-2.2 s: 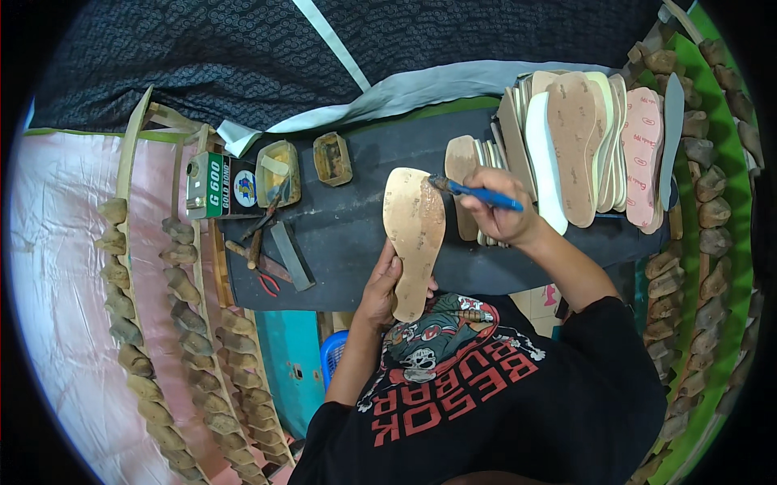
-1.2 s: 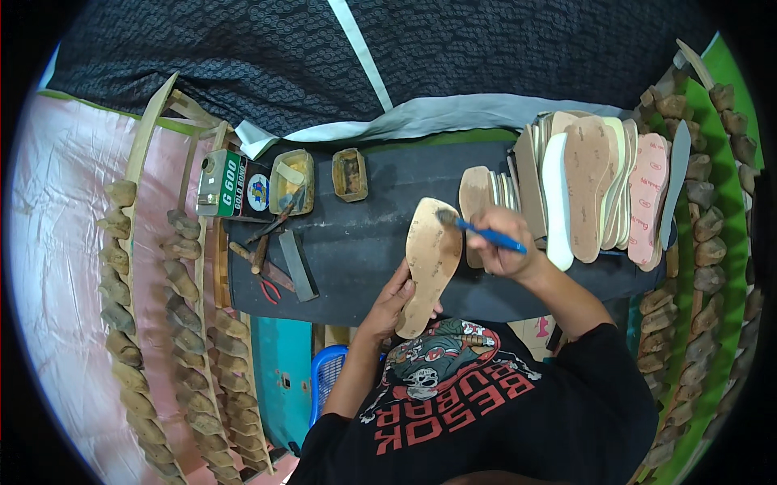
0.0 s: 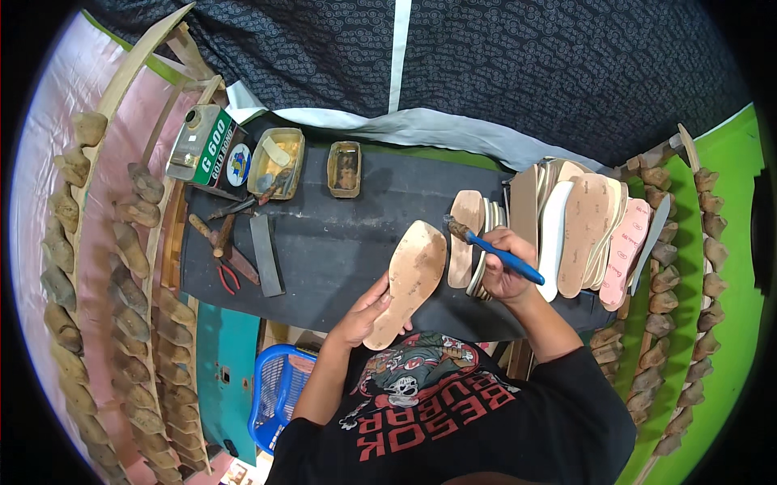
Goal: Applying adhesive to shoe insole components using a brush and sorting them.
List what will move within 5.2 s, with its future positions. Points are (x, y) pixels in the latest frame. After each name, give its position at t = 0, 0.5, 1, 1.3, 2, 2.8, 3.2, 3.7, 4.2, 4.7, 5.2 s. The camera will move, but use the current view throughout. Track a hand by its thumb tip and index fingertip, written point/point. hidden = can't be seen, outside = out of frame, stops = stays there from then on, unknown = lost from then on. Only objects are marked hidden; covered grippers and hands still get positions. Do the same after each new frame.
tan shoe insole: (409, 283) (417, 284) (418, 285) (422, 285) (390, 278) (364, 277) (366, 273) (363, 263) (391, 260) (409, 266) (423, 264)
blue-handled glue brush: (494, 251) (468, 266) (455, 290) (490, 243) (430, 199) (365, 169) (356, 174) (403, 159) (437, 205) (459, 221) (484, 216)
left hand: (391, 296)/(401, 270) (400, 299)/(408, 270) (403, 298)/(409, 270) (406, 299)/(410, 269) (378, 289)/(380, 264) (354, 287)/(353, 264) (354, 283)/(352, 259) (354, 277)/(352, 249) (379, 274)/(374, 244) (401, 281)/(391, 249) (414, 279)/(406, 246)
right hand: (475, 256)/(484, 251) (453, 268)/(462, 258) (444, 291)/(454, 277) (470, 249)/(481, 239) (424, 202)/(426, 193) (356, 176)/(362, 176) (352, 177)/(359, 177) (401, 156)/(401, 157) (432, 211)/(435, 204) (448, 228)/(457, 217) (471, 224)/(482, 212)

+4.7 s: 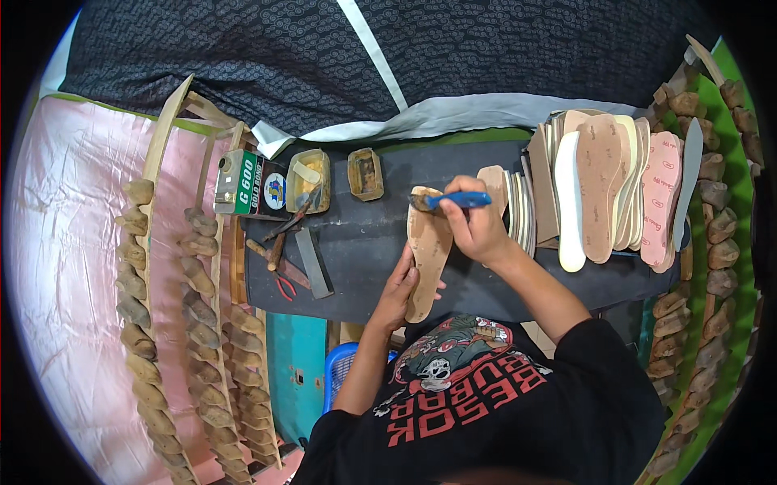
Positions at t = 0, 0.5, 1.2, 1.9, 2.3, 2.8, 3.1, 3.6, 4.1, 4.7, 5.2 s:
tan shoe insole: (429, 252) (440, 248) (424, 247) (425, 248) (421, 245) (420, 239) (425, 243) (429, 243) (413, 232) (400, 230) (406, 227)
blue-handled glue brush: (450, 200) (475, 190) (445, 264) (456, 246) (454, 247) (455, 263) (461, 240) (444, 228) (432, 254) (430, 262) (434, 253)
left hand: (417, 266)/(413, 238) (427, 263)/(425, 233) (412, 264)/(410, 235) (410, 264)/(412, 237) (408, 260)/(409, 234) (406, 252)/(406, 227) (411, 257)/(413, 229) (417, 259)/(416, 232) (397, 253)/(397, 221) (372, 248)/(387, 218) (362, 243)/(393, 216)
right hand: (441, 209)/(448, 197) (463, 200)/(472, 186) (437, 272)/(443, 257) (444, 257)/(454, 239) (444, 261)/(450, 243) (448, 273)/(456, 255) (446, 263)/(455, 243) (433, 238)/(444, 221) (425, 259)/(432, 243) stops

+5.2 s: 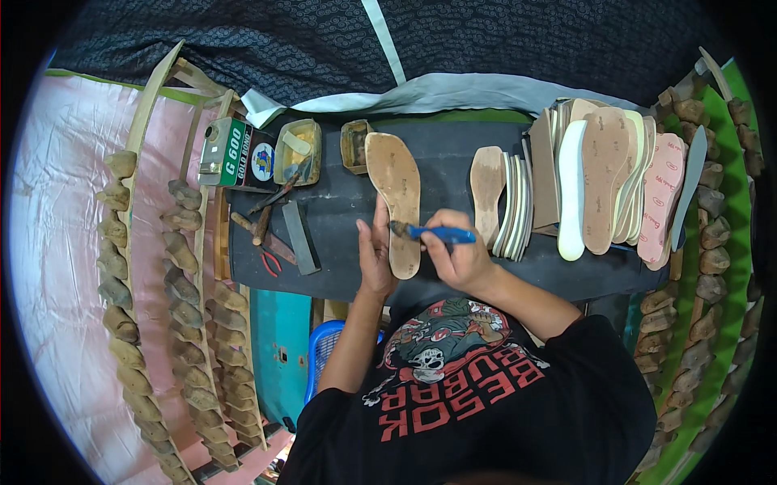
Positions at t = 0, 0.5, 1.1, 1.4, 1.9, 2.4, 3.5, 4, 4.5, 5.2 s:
tan shoe insole: (401, 204) (389, 200) (416, 207) (407, 206) (414, 208) (443, 218) (401, 210) (395, 201) (394, 209) (369, 252)
blue-handled glue brush: (432, 233) (448, 240) (462, 192) (460, 219) (455, 227) (472, 167) (446, 246) (431, 271) (420, 275) (360, 165)
left hand: (355, 220)/(387, 192) (371, 210)/(374, 186) (405, 222)/(400, 194) (397, 221)/(392, 194) (402, 227)/(398, 199) (432, 243)/(429, 211) (375, 229)/(390, 200) (367, 220)/(387, 190) (364, 227)/(389, 199) (345, 271)/(364, 246)
right hand: (420, 245)/(430, 228) (440, 243)/(447, 233) (455, 193)/(462, 185) (453, 217)/(460, 207) (450, 228)/(456, 219) (471, 163)/(476, 153) (440, 252)/(445, 237) (433, 273)/(435, 260) (421, 277)/(422, 267) (366, 169)/(361, 159)

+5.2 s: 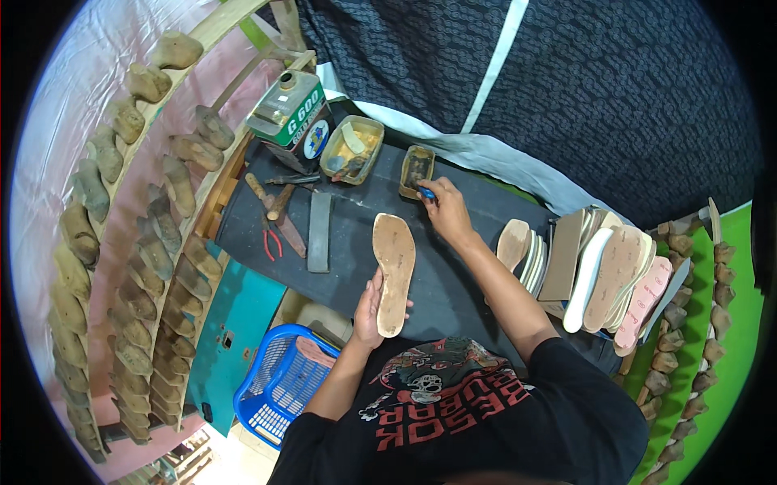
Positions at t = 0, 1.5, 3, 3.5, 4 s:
tan shoe insole: (395, 273) (349, 319) (327, 347) (323, 346) (319, 357)
left hand: (368, 283)/(388, 265) (350, 336)/(339, 312) (334, 359)/(328, 353) (330, 355)/(323, 355) (317, 373)/(311, 368)
right hand: (423, 195)/(422, 184) (366, 357)/(369, 309) (334, 363)/(337, 357) (327, 361)/(328, 359) (333, 364)/(329, 357)

